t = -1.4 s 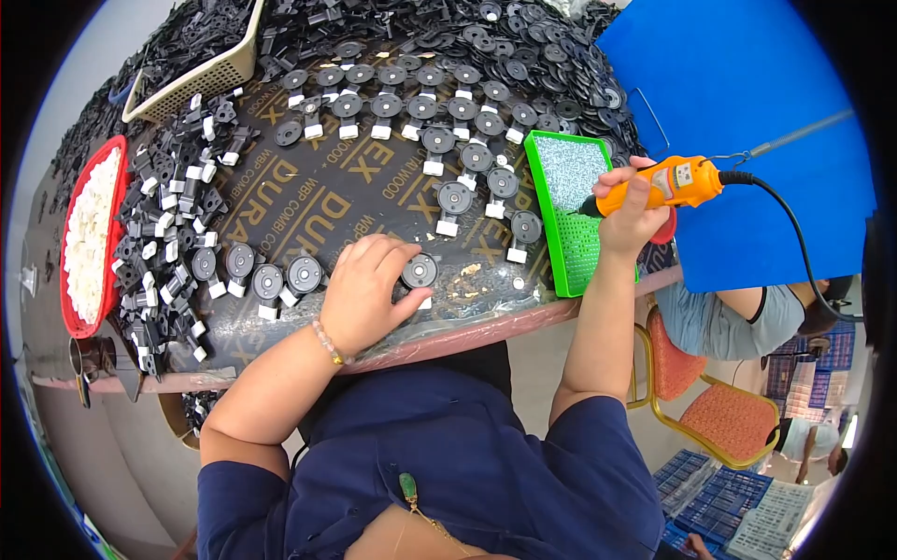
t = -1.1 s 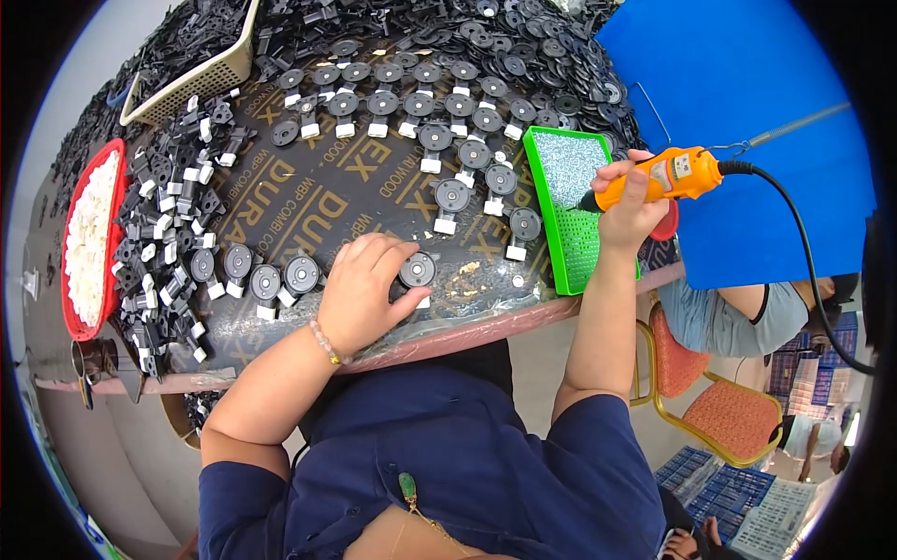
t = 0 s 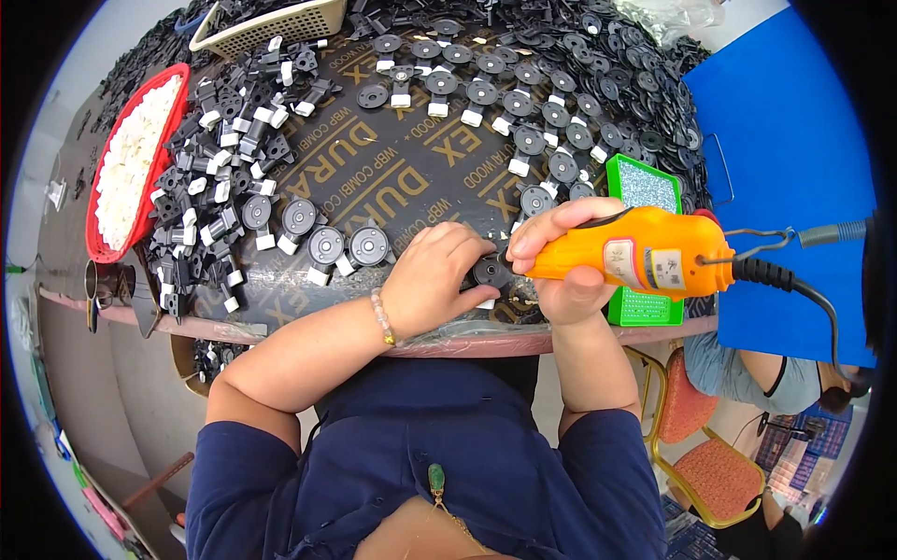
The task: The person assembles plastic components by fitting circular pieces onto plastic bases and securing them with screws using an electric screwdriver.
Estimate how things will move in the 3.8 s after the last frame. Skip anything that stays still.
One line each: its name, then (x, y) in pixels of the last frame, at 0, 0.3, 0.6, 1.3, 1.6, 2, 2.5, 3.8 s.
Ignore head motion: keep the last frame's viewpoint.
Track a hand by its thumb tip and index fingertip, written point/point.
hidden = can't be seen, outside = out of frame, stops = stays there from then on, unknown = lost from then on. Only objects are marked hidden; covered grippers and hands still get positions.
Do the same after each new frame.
orange electric screwdriver: (631, 252) (611, 249) (738, 262) (731, 241) (754, 284) (653, 288) (617, 286) (736, 239)
black disc assembly with white tab: (369, 246) (369, 246) (369, 246) (369, 246) (369, 246) (369, 246) (369, 246) (337, 255)
left hand: (489, 294)/(490, 251) (487, 295)/(484, 253) (481, 291)/(485, 247) (482, 288)/(486, 244) (488, 289)/(490, 241) (488, 286)/(494, 245) (489, 287)/(494, 247) (339, 260)/(314, 237)
right hand: (592, 283)/(562, 209) (543, 278)/(539, 207) (721, 260)/(708, 219) (720, 227)/(714, 215) (756, 279)/(746, 236) (622, 330)/(588, 227) (563, 317)/(550, 245) (349, 243)/(306, 195)

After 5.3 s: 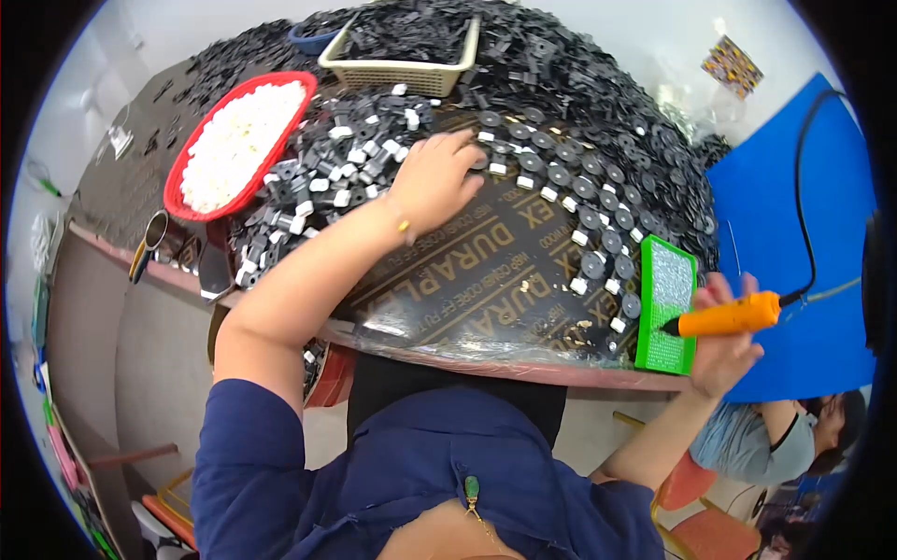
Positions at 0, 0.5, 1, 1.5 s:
orange electric screwdriver: (725, 318) (727, 369) (731, 361) (741, 367)
black plastic base with white tip: hidden hidden (507, 273) (436, 143)
left hand: (471, 186)/(477, 162) (430, 141)/(436, 135) (470, 173)/(470, 166) (442, 192)/(442, 177)
right hand: (760, 349)/(754, 287) (702, 394)/(717, 323) (727, 382)/(722, 337) (736, 383)/(729, 341)

